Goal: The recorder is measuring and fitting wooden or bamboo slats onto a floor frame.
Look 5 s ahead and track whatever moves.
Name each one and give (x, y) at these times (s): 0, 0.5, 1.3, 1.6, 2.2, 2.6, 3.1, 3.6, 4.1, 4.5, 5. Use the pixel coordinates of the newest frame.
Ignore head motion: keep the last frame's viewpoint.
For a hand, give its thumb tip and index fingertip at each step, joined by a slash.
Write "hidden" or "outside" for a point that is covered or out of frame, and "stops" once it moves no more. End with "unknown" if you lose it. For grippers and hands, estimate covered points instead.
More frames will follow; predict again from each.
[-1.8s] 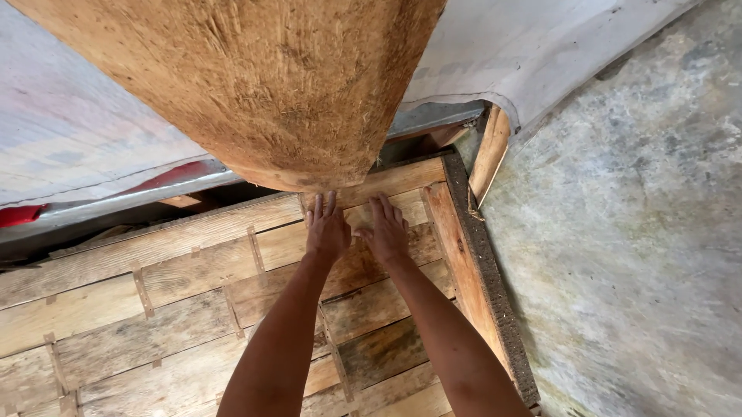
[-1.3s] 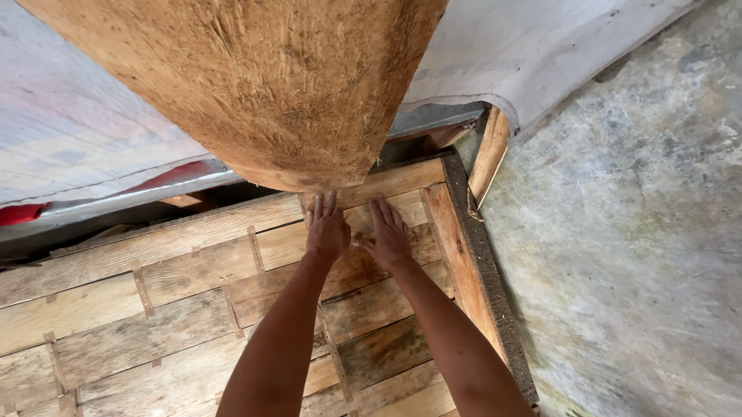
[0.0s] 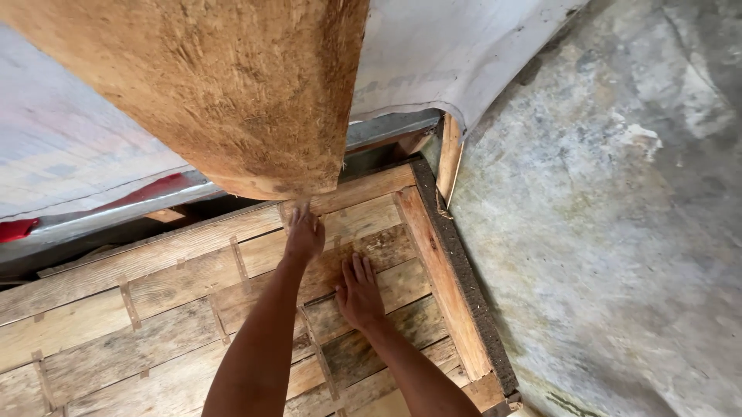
strip of brown paper tape: hidden hidden (288, 361) (271, 348) (270, 335) (267, 336) (271, 332) (272, 336) (273, 340) (274, 343) (299, 345)
left hand: (322, 224)/(318, 219) (303, 285)/(303, 290) (276, 376)/(274, 373) (260, 355)/(259, 356) (265, 342)/(247, 338) (262, 343)/(251, 338) (263, 337)/(258, 340) (268, 342)/(260, 342) (272, 333)/(261, 340) (277, 362)/(273, 368) (300, 366)/(298, 380)
right hand: (336, 286)/(347, 258) (357, 287)/(360, 282) (288, 359)/(291, 356) (270, 354)/(276, 334) (266, 337)/(280, 324) (265, 337)/(277, 330) (266, 336)/(276, 329) (261, 339)/(276, 327) (262, 336)/(279, 325) (265, 329)/(283, 321) (308, 320)/(311, 332)

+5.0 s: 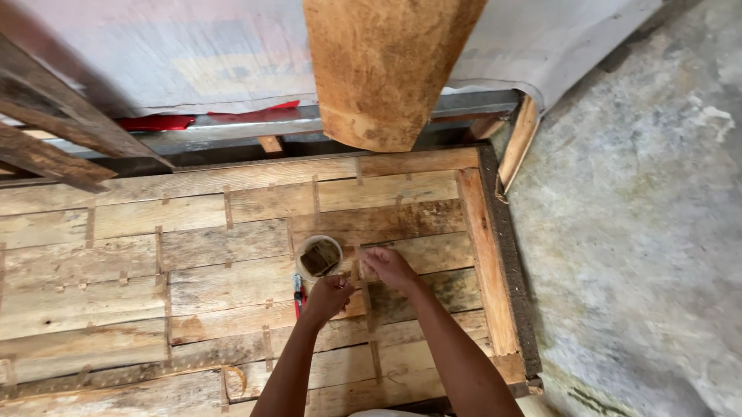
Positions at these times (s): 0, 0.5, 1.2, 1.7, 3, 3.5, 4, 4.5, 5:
strip of brown paper tape: (355, 268) (400, 283) (420, 267) (424, 261) (424, 252) (422, 247) stops
left hand: (352, 285)/(348, 296) (398, 296)/(392, 306) (416, 277)/(413, 279) (420, 273)/(416, 273) (422, 261)/(423, 268) (421, 254)/(424, 262) stops
right hand: (367, 249)/(366, 262) (405, 266)/(404, 267) (422, 253)/(424, 255) (424, 250)/(426, 253) (425, 239)/(429, 239) (421, 234)/(427, 234) (418, 231)/(427, 232) (414, 234)/(427, 233) (414, 243)/(427, 234)

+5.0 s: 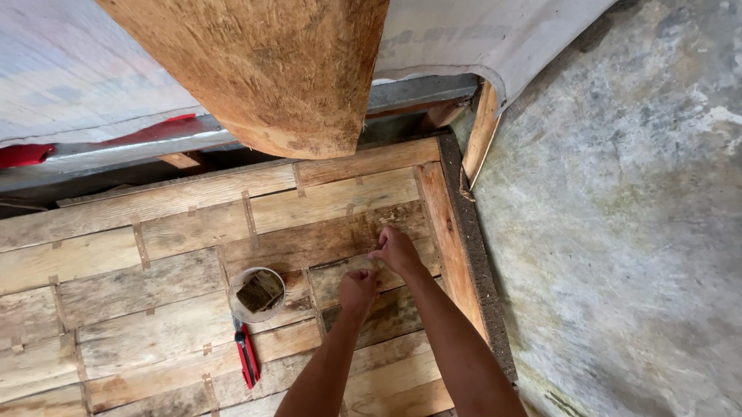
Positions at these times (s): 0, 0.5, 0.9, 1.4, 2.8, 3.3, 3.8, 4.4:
strip of brown paper tape: (374, 263) hidden hidden hidden hidden (445, 267) (393, 291) (331, 333)
left hand: (375, 270)/(378, 277) (416, 293)/(405, 292) (385, 294)/(379, 276) (384, 293)/(379, 281) (382, 292)/(377, 278) (383, 302)/(380, 302) (375, 312)/(371, 315) (329, 340)/(326, 337)
right hand: (368, 257)/(383, 245) (364, 256)/(381, 241) (371, 256)/(384, 242) (454, 257)/(444, 247) (438, 260)/(451, 251) (447, 272)/(449, 259) (403, 287)/(399, 282) (334, 335)/(339, 324)

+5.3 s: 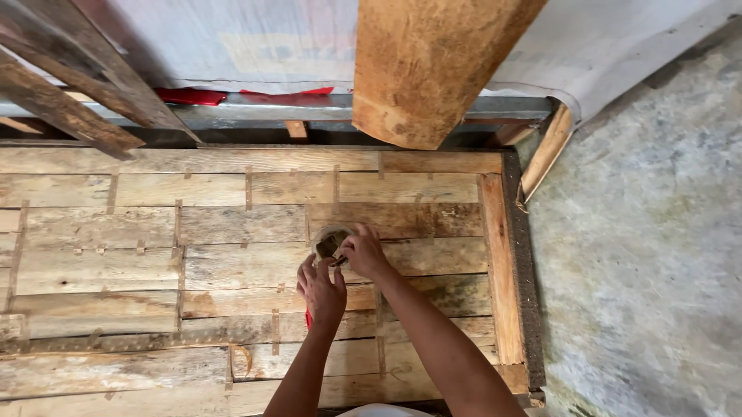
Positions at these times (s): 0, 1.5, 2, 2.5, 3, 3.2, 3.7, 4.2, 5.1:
strip of brown paper tape: (337, 254) (503, 278) (510, 271) (503, 267) (502, 259) stops
left hand: (338, 270)/(332, 263) (460, 286)/(463, 260) (478, 284)/(486, 258) (480, 275)/(498, 252) (482, 268)/(501, 250) (486, 272)/(497, 254) stops
right hand: (342, 250)/(346, 250) (500, 279)/(501, 278) (509, 272)/(510, 270) (502, 278)/(505, 275) (502, 263)/(503, 261) (501, 263)/(503, 263) (500, 264)/(503, 264) (501, 266)/(499, 265) (500, 290)/(501, 265)

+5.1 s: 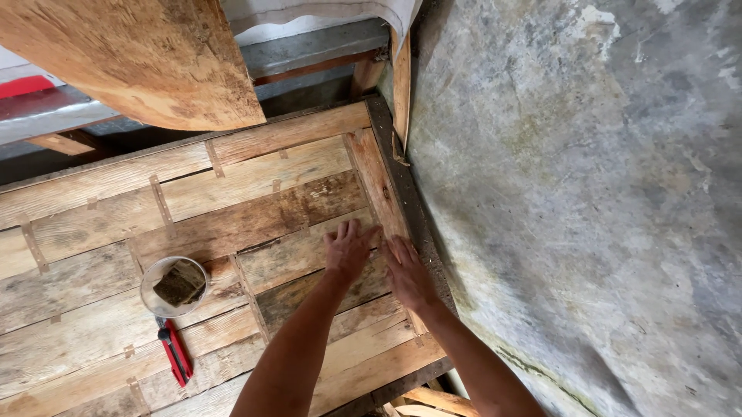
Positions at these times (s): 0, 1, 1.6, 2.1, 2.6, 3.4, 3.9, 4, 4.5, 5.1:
left hand: (370, 255)/(378, 224) (367, 252)/(378, 223) (367, 252)/(376, 223) (368, 254)/(378, 225) (369, 251)/(366, 215) (371, 245)/(360, 207) (371, 254)/(350, 212) stops
right hand: (390, 269)/(383, 241) (366, 274)/(383, 237) (370, 267)/(388, 234) (386, 241)/(394, 242) (388, 239)/(389, 217) (369, 203)/(368, 180) (374, 203)/(368, 180) (373, 203)/(368, 180) (386, 197)/(382, 170) (374, 210)/(369, 183)

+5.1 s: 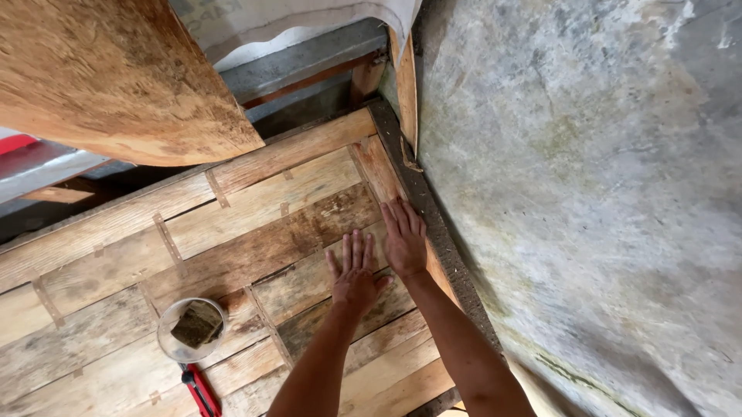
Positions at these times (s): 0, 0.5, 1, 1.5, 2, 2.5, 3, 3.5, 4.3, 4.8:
right hand: (391, 233)/(384, 205) (391, 231)/(385, 202) (386, 235)/(386, 209) (387, 238)/(385, 208) (415, 263)/(417, 264) (389, 287)/(403, 254) (396, 279)/(406, 249) (396, 279)/(408, 247) (402, 285)/(411, 254) (398, 288)/(410, 254)

